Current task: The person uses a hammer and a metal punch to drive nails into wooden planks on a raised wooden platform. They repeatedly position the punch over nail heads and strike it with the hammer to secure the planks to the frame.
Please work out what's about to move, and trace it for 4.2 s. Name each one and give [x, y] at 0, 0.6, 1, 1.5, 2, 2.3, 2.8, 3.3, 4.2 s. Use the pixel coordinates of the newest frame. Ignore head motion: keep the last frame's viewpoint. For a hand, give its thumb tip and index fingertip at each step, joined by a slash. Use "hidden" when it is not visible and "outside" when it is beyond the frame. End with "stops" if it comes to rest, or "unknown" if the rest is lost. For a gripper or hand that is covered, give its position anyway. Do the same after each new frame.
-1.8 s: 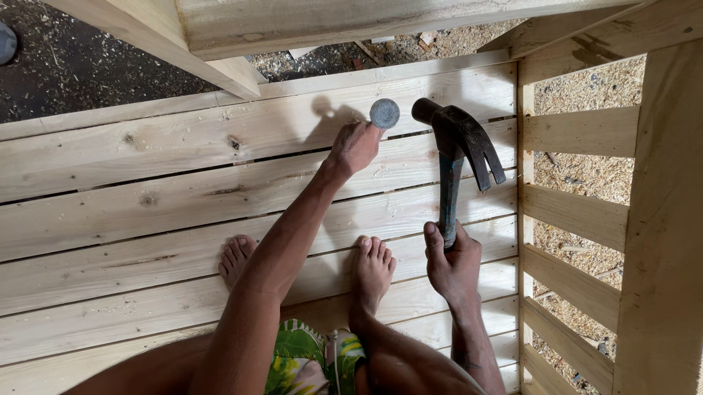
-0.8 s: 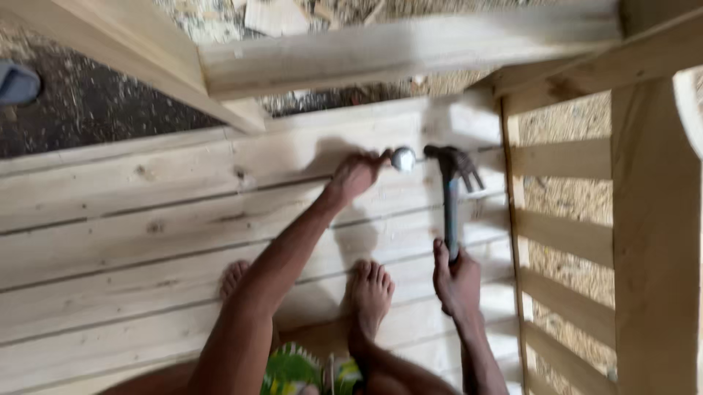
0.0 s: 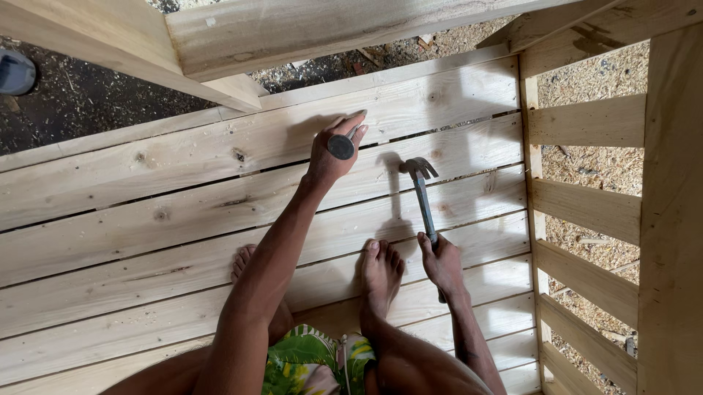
claw hammer with blue-black handle: [424, 208] [425, 206] [425, 203] [425, 204] [425, 203] [425, 204] [424, 204] [442, 169] [443, 211]
metal punch with wide round head: [344, 143] [356, 112] [376, 106] [376, 105] [373, 105] [370, 97] [380, 101] [375, 115] [401, 166]
left hand: [365, 126]/[362, 114] [373, 105]/[369, 106] [379, 112]/[378, 101] [388, 117]/[380, 122] [389, 120]/[380, 124] [387, 119]/[381, 118] [391, 123]/[385, 123] [389, 125]/[384, 124] [391, 134]/[390, 127]
right hand: [420, 230]/[427, 251] [419, 230]/[425, 251] [419, 228]/[424, 250] [417, 227]/[422, 247] [417, 228]/[422, 248] [418, 229]/[421, 248] [417, 228]/[421, 246] [427, 212]/[431, 230] [436, 225]/[440, 224]

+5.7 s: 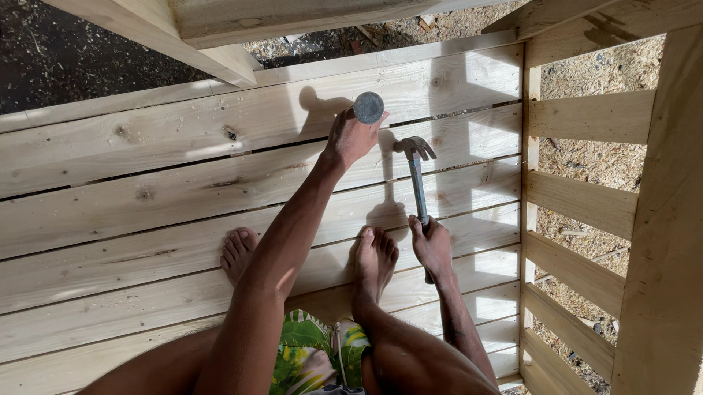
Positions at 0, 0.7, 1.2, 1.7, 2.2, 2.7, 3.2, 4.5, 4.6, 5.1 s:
claw hammer with blue-black handle: [418, 189] [437, 155] [467, 149] [447, 170] [437, 150] [428, 150] [417, 159] [435, 234] [436, 234] [427, 240]
metal punch with wide round head: [368, 110] [392, 109] [388, 97] [357, 95] [357, 104] [361, 104] [382, 114] [378, 106] [387, 111] [403, 112]
left hand: [379, 123]/[383, 119] [360, 124]/[354, 129] [377, 119]/[375, 116] [377, 107]/[373, 111] [377, 110]/[371, 117] [376, 115]/[369, 122] [379, 123]/[378, 126] [402, 122]/[399, 117] [407, 131]/[404, 123] [412, 137]/[401, 140]
right hand: [412, 215]/[416, 233] [434, 212]/[433, 220] [445, 206]/[443, 212] [431, 211]/[432, 233] [426, 202]/[430, 222] [422, 203]/[428, 219] [419, 201]/[427, 212] [424, 263]/[421, 276] [423, 271]/[417, 289] [423, 274]/[427, 293]

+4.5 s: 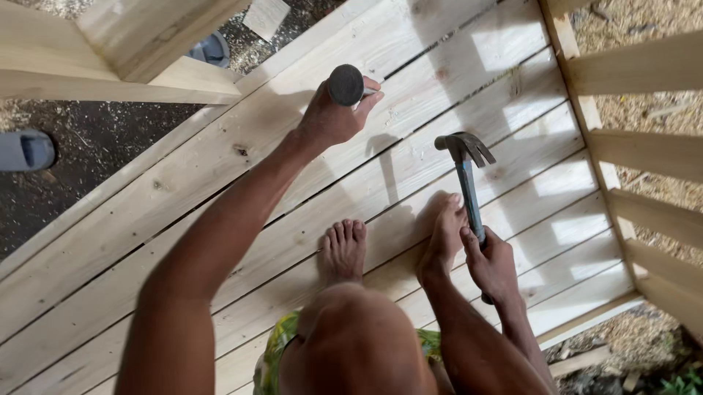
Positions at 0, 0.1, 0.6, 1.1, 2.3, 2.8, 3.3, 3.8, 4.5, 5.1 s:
claw hammer with blue-black handle: [468, 192] [471, 192] [467, 200] [466, 179] [700, 212] [480, 143] [475, 137] [472, 125] [479, 122] [448, 121]
metal punch with wide round head: [350, 87] [367, 86] [388, 78] [384, 91] [410, 94] [391, 100] [395, 89] [399, 85] [386, 75] [388, 81]
left hand: [381, 93]/[378, 88] [395, 97]/[390, 91] [407, 100]/[399, 107] [407, 98]/[402, 104] [401, 109]/[396, 107] [405, 105]/[401, 102] [409, 102]/[402, 101] [407, 107]/[401, 106] [404, 97]/[396, 101] [402, 103]/[398, 97]
right hand: [465, 227]/[467, 241] [468, 236]/[469, 255] [472, 237]/[484, 254] [469, 214]/[480, 230] [574, 238]/[547, 227] [482, 188]/[488, 206] [473, 189]/[480, 205] [472, 174]/[480, 198] [478, 178]/[484, 199] [453, 171]/[468, 194]

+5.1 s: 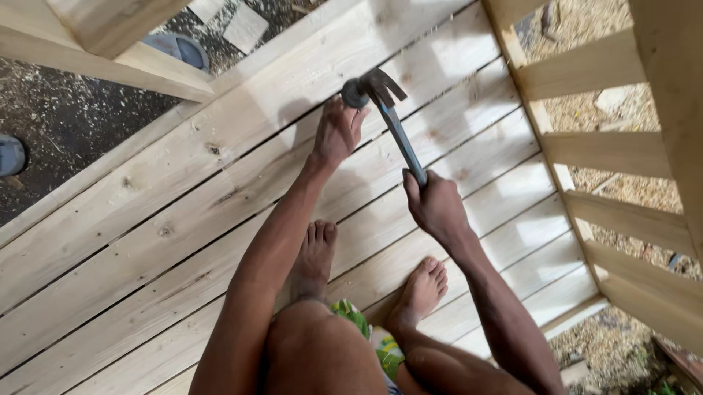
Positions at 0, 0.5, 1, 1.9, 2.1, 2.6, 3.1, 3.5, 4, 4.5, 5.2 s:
claw hammer with blue-black handle: [398, 129] [452, 192] [440, 215] [437, 202] [437, 202] [458, 227] [444, 227] [424, 268] [419, 266] [469, 269] [456, 251]
metal punch with wide round head: [354, 95] [348, 113] [376, 146] [398, 165] [394, 153] [335, 156] [369, 170] [381, 190] [370, 180] [384, 184] [396, 164]
left hand: [368, 116]/[364, 110] [374, 126]/[371, 124] [397, 159]/[392, 160] [393, 168]/[394, 166] [392, 161]/[393, 156] [366, 154]/[367, 149] [389, 170]/[394, 163] [395, 178]/[397, 170] [395, 176]/[398, 168] [406, 189]/[406, 182] [412, 187]/[408, 186]
right hand: [403, 177]/[420, 200] [446, 222]/[448, 243] [435, 239]/[438, 262] [441, 246]/[457, 264] [443, 253]/[454, 268] [450, 255]/[445, 275] [437, 251]/[436, 273] [438, 281]/[443, 273] [433, 294]/[443, 294] [458, 296]/[452, 312] [451, 280]/[446, 300]

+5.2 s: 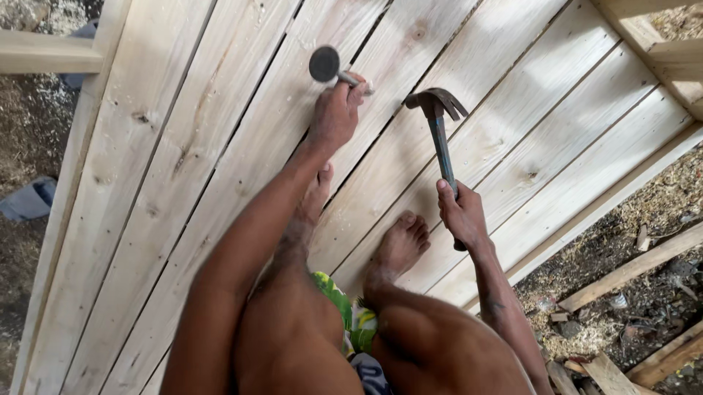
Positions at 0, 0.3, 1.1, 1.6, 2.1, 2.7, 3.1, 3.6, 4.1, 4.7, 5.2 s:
claw hammer with blue-black handle: [442, 147] [433, 144] [456, 129] [449, 139] [447, 146] [430, 140] [460, 138] [467, 162] [458, 178] [447, 160] [463, 203]
metal punch with wide round head: [333, 70] [342, 66] [339, 74] [365, 76] [392, 89] [398, 88] [372, 71] [384, 69] [405, 77] [415, 97] [376, 49]
left hand: [362, 91]/[361, 90] [362, 94]/[362, 90] [367, 86]/[368, 86] [384, 88]/[382, 86] [380, 99]/[378, 101] [384, 106]/[388, 100] [382, 90]/[379, 85] [404, 91]/[402, 90] [411, 103]/[407, 102] [403, 108]/[395, 112] [405, 73]/[403, 76]
right hand: [440, 183]/[442, 205] [434, 182]/[439, 204] [449, 170]/[447, 192] [442, 176]/[439, 198] [439, 191]/[447, 205] [427, 188]/[435, 206] [447, 185]/[446, 206] [451, 200]/[441, 221] [443, 209]/[435, 234] [433, 203]/[431, 225] [451, 232]/[445, 251]

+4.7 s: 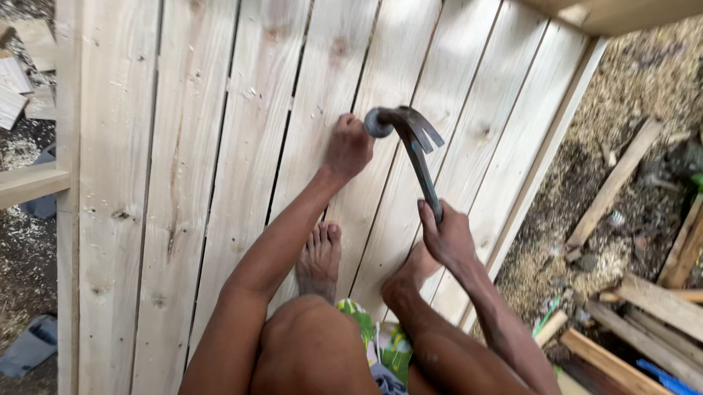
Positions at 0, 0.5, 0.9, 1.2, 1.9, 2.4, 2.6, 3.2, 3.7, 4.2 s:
claw hammer with blue-black handle: [421, 167] [456, 200] [437, 221] [434, 220] [603, 269] [456, 189] [448, 195] [555, 248] [459, 200] [440, 210]
metal punch with wide round head: [377, 123] [326, 97] [405, 118] [415, 120] [429, 136] [380, 112] [383, 118] [408, 141] [383, 113] [383, 116]
left hand: [370, 136]/[364, 141] [357, 106]/[359, 109] [422, 136]/[419, 136] [428, 138]/[424, 135] [418, 141]/[418, 137] [398, 127]/[395, 125] [400, 133]/[396, 131] [395, 145]/[395, 150] [406, 126]/[400, 122] [404, 128]/[399, 125]
right hand: [422, 209]/[429, 230] [454, 230]/[456, 250] [432, 245]/[431, 266] [430, 243]/[429, 264] [492, 224]/[474, 244] [446, 220]/[443, 241] [441, 227]/[438, 249] [481, 230]/[465, 255] [446, 229]/[441, 250] [431, 235]/[426, 256]

